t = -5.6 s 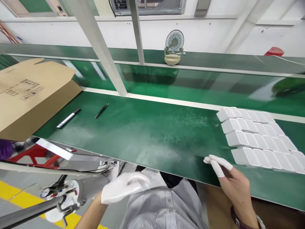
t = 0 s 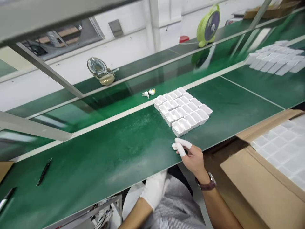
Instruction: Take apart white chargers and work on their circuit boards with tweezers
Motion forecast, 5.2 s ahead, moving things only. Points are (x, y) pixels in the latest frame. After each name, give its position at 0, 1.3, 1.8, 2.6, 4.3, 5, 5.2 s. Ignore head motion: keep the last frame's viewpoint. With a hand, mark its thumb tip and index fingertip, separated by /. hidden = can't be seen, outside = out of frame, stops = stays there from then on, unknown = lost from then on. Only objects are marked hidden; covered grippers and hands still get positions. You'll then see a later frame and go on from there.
circuit board with white plug cap: (149, 93) hidden (110, 131) (108, 129) hidden hidden hidden
left hand: (172, 182)/(172, 170) (116, 141)/(120, 136) (106, 130)/(112, 132) (110, 124)/(111, 120) (163, 78)/(164, 87) (153, 91)/(158, 96) (155, 95)/(157, 96)

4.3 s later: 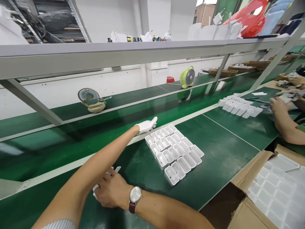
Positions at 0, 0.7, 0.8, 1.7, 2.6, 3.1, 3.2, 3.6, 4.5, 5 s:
circuit board with white plug cap: hidden hidden hidden hidden (107, 185) (95, 188) (89, 193) (74, 219) (78, 220) (77, 220)
white charger shell: (150, 141) (150, 139) (150, 140) (131, 154) (101, 199) (95, 204) (96, 204) (95, 207) (100, 210) (101, 207)
left hand: (158, 118)/(158, 124) (149, 132)/(152, 134) (150, 137)/(151, 135) (121, 177)/(125, 172) (86, 225)/(80, 186) (77, 216)/(74, 200) (78, 216)/(76, 202) (84, 219)/(81, 204) (82, 227)/(88, 213) unknown

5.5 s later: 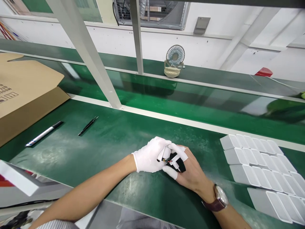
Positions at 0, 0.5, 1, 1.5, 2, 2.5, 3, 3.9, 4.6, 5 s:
circuit board with white plug cap: (167, 156) (164, 147) (162, 137) (160, 138) (157, 139) (159, 144) (160, 145) (162, 151) (162, 147) (168, 146)
white charger shell: (161, 148) (161, 147) (162, 140) (161, 142) (160, 144) (163, 151) (165, 150) (164, 155) (162, 150) (169, 149)
right hand: (169, 166)/(172, 145) (182, 152)/(178, 143) outside (184, 179)/(180, 176) (172, 157)/(166, 149) (178, 161)/(167, 151) (171, 160)/(166, 151) (170, 161)/(163, 153) (169, 157)/(166, 147) (176, 146)/(169, 147)

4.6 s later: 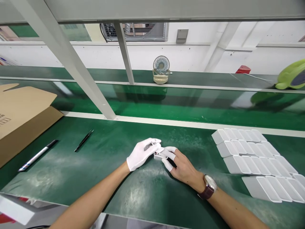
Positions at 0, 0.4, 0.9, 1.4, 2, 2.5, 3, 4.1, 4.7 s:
circuit board with white plug cap: (159, 151) (165, 150) (165, 151) (158, 152) (141, 117) (132, 100) stops
white charger shell: (160, 155) (167, 152) (167, 154) (162, 155) (143, 121) (134, 104) stops
left hand: (159, 147)/(160, 141) (166, 160)/(165, 143) (165, 161)/(165, 145) (161, 156)/(162, 144) unknown
right hand: (166, 159)/(161, 150) (171, 148)/(165, 150) (169, 150)/(164, 151) (168, 159)/(164, 150) (168, 155)/(166, 150) (170, 154)/(168, 153) (170, 158)/(167, 159) (172, 163)/(165, 156) (172, 160)/(167, 156)

